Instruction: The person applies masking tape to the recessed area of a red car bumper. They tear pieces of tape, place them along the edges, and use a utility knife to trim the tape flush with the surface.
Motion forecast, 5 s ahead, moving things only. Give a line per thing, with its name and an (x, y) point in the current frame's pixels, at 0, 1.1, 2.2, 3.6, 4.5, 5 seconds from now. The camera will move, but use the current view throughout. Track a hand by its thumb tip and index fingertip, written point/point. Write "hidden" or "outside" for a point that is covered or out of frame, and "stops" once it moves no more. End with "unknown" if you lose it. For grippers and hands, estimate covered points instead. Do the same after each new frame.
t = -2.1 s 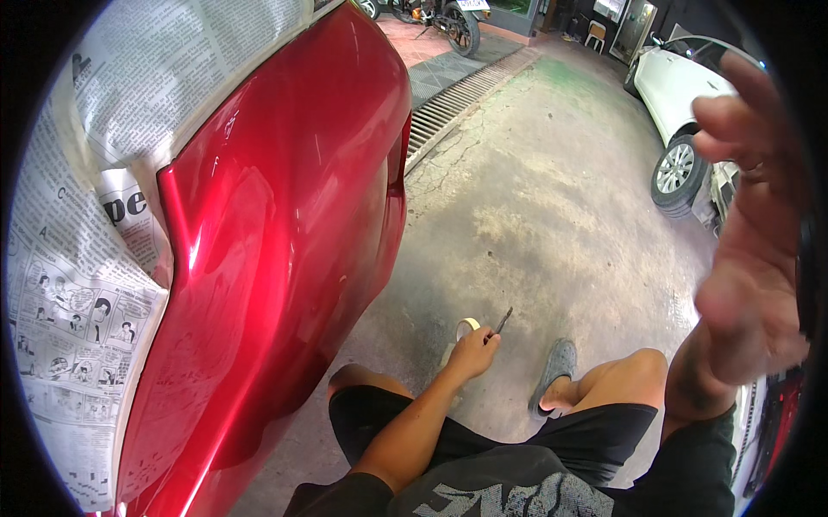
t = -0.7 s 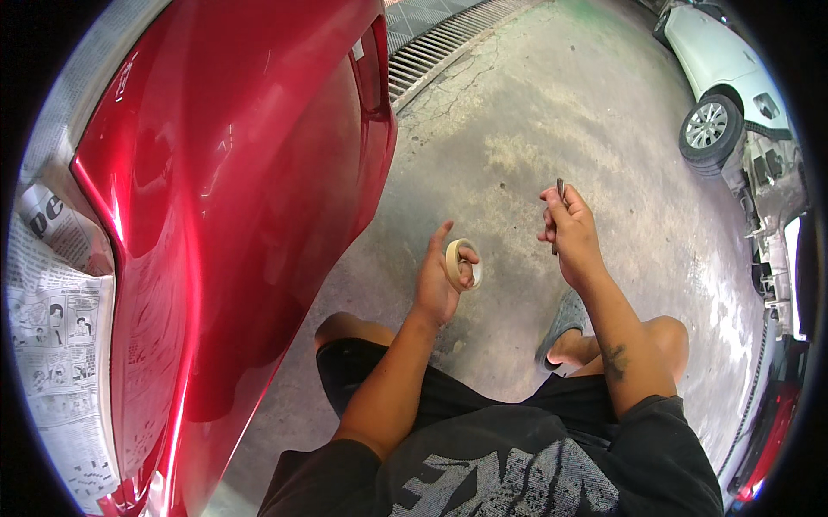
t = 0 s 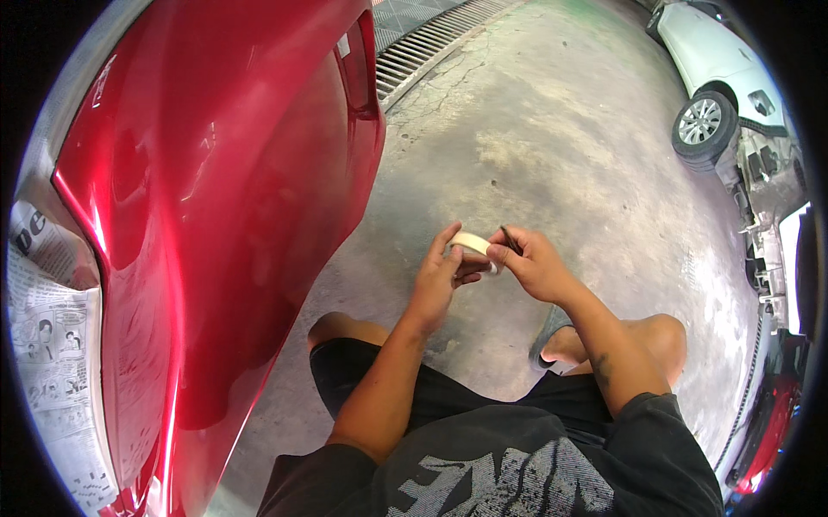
masking tape roll: (474, 251) (461, 247) (457, 247) (500, 272) (503, 279) (506, 287)
slim metal utility knife: (510, 240) (507, 258) (502, 261) (518, 244) (510, 247) (507, 260)
left hand: (454, 243)/(454, 225) (422, 235)/(476, 243) (476, 268)/(434, 233) (489, 300)/(480, 264) (497, 304)/(479, 275) (472, 276)/(478, 272)
right hand: (488, 249)/(489, 252) (479, 270)/(473, 249) (481, 274)/(467, 256) (494, 253)/(485, 241) (489, 259)/(485, 252) (490, 270)/(491, 275)

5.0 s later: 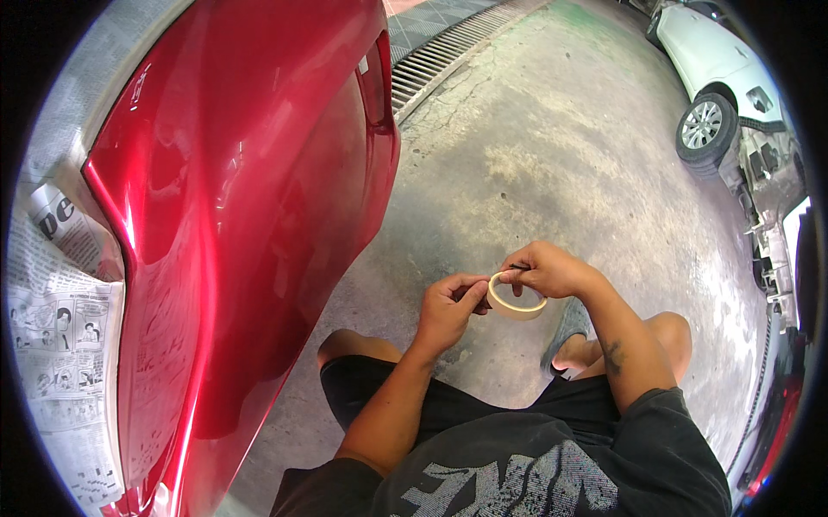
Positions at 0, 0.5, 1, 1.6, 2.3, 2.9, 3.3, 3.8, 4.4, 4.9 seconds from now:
masking tape roll: (517, 293) (505, 294) (499, 271) (467, 241) (427, 290) (440, 272) stops
slim metal utility knife: (517, 268) (505, 268) (492, 268) (464, 240) (414, 270) (444, 168) (422, 154) (421, 96) (409, 109) (425, 176)
piece of masking tape: hidden hidden (477, 276) (452, 256) (412, 240) (407, 173) (407, 229) (410, 249) (411, 239) (400, 216)
left hand: (484, 284)/(490, 280) (472, 277)/(475, 280) (467, 272)/(473, 282) (447, 255)/(444, 259) (410, 258)/(403, 257) (404, 205)/(400, 194) (383, 233)/(386, 236) (398, 239)/(397, 252) (402, 240)/(396, 240) (399, 227)/(389, 229)
right hand: (502, 278)/(503, 283) (493, 268)/(492, 265) (491, 274)/(500, 272) (460, 243)/(473, 247) (427, 298)/(421, 293) (413, 171)/(402, 176) (407, 139)/(390, 130) (418, 123)/(405, 91) (413, 132)/(400, 117) (418, 207)/(407, 195)

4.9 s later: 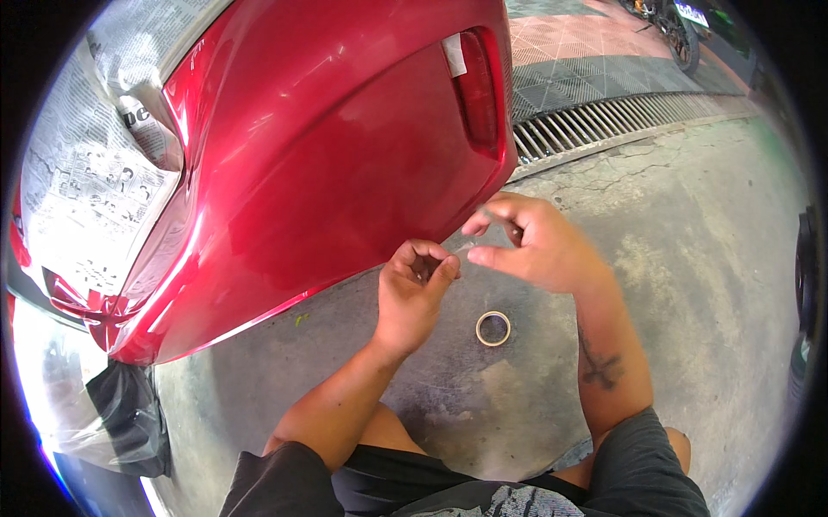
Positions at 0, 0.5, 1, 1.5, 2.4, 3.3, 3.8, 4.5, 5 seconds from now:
slim metal utility knife: (502, 222) (498, 210) (498, 208) (483, 230) (484, 73) (482, 76) (482, 76) (492, 76) (514, 58)
piece of masking tape: (463, 249) (468, 240) (458, 240) (457, 239) (463, 82) stops
left hand: (455, 259)/(445, 255) (463, 265)/(424, 225) (448, 247)/(449, 245) (452, 252)/(444, 241) (454, 311)/(447, 277) (455, 309)/(446, 272) stops
right hand: (474, 251)/(473, 232) (480, 240)/(483, 239) (466, 237)/(465, 230) (468, 253)/(473, 248) (474, 83)/(480, 76) (471, 85)/(478, 79) (465, 86)/(477, 78) (460, 84)/(482, 83) (456, 70)/(493, 73)

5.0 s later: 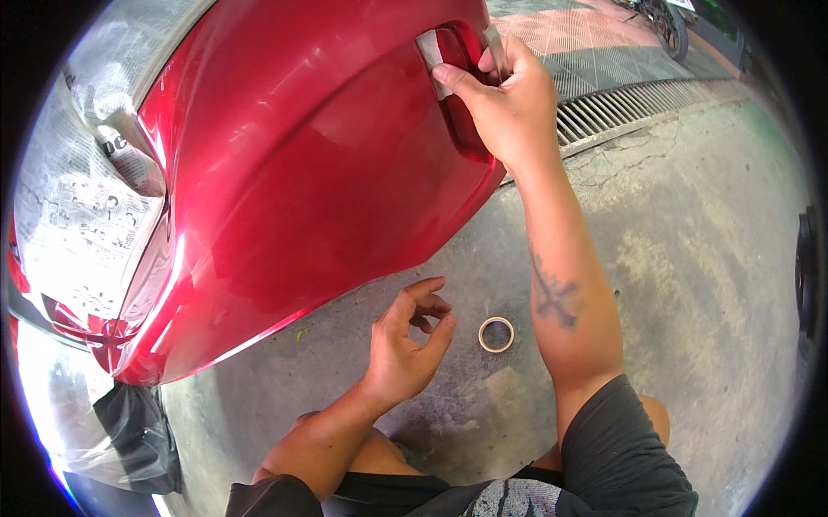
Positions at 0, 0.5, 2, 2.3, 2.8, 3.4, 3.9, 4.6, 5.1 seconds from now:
slim metal utility knife: (497, 54) (476, 98) (484, 268) (498, 268) (462, 132) (459, 129) (466, 144) (460, 134) (457, 144)
left hand: (449, 322)/(436, 281) (457, 322)/(444, 280) (467, 267)/(480, 256) (468, 265)/(463, 230) (477, 315)/(459, 261) (467, 320)/(449, 265) stops
right hand: (436, 72)/(476, 72) (445, 97)/(479, 76) (508, 289)/(502, 301) (496, 268)/(481, 257) (461, 159)/(468, 139) (457, 156)/(466, 145) (464, 167)/(475, 159) (457, 155)/(467, 141) (454, 166)/(464, 155)

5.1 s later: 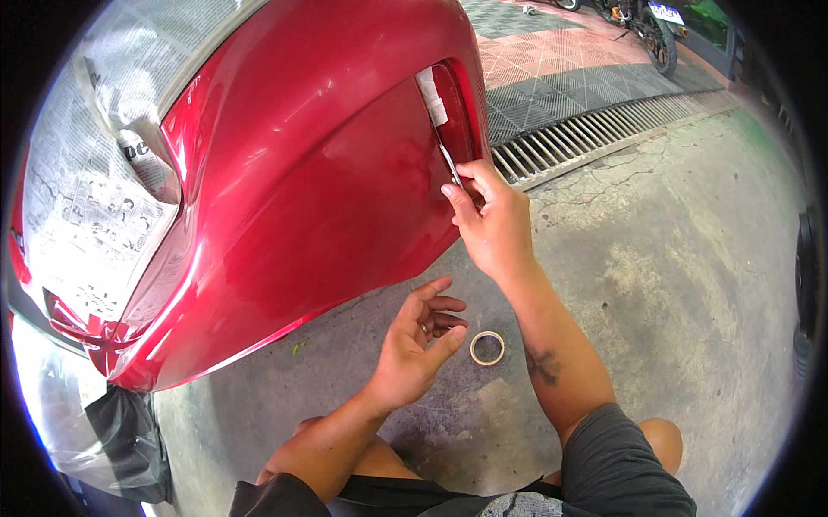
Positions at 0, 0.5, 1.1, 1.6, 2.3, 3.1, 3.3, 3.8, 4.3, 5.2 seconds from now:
masking tape roll: (486, 348) (486, 348) (486, 348) (486, 348) (484, 342) (486, 299) (488, 301) (496, 287) (495, 287) (473, 302)
slim metal utility knife: (450, 165) (456, 181) (460, 207) (503, 224) (491, 338) (548, 289) (552, 293) (531, 303) (511, 307) (489, 314)
left hand: (462, 332)/(445, 279) (468, 331)/(451, 279) (466, 308)/(459, 275) (449, 308)/(444, 280) (444, 304)/(444, 298) (450, 272)/(485, 280) (450, 275)/(503, 298) (496, 317)/(472, 280) (484, 313)/(470, 293) (448, 303)/(441, 297)
right hand: (447, 186)/(456, 176) (453, 203)/(461, 195) (448, 216)/(463, 204) (490, 224)/(488, 217) (492, 356)/(490, 348) (510, 330)/(501, 311) (517, 330)/(508, 314) (506, 322)/(495, 305) (496, 323)/(492, 311) (484, 327)/(473, 313)

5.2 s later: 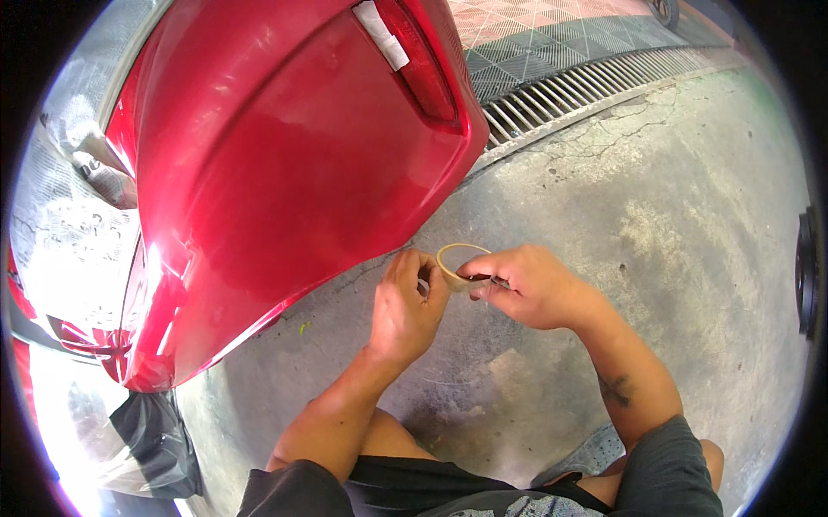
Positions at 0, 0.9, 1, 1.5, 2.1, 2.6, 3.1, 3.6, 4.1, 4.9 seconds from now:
masking tape roll: (466, 266) (525, 222) (527, 244) (490, 329) stops
slim metal utility knife: (486, 279) (531, 211) (522, 255) (491, 349) (506, 344) stops
piece of masking tape: hidden (445, 248) (451, 257) (448, 247) (439, 227) (436, 221) (376, 8) hidden hidden hidden
left hand: (441, 268)/(433, 262) (441, 258)/(436, 263) (440, 257)/(437, 261) (425, 251)/(429, 251) (401, 236)/(417, 241) (388, 236)/(419, 233) (339, 288)/(362, 268) (331, 307)/(356, 278) (335, 313)/(355, 279) (339, 316)/(359, 280)
right hand: (482, 294)/(469, 278) (534, 226)/(540, 228) (526, 257)/(528, 255) (480, 322)/(483, 306) (468, 228)/(457, 217) (458, 230)/(448, 219) (411, 9)/(394, 3) outside outside outside

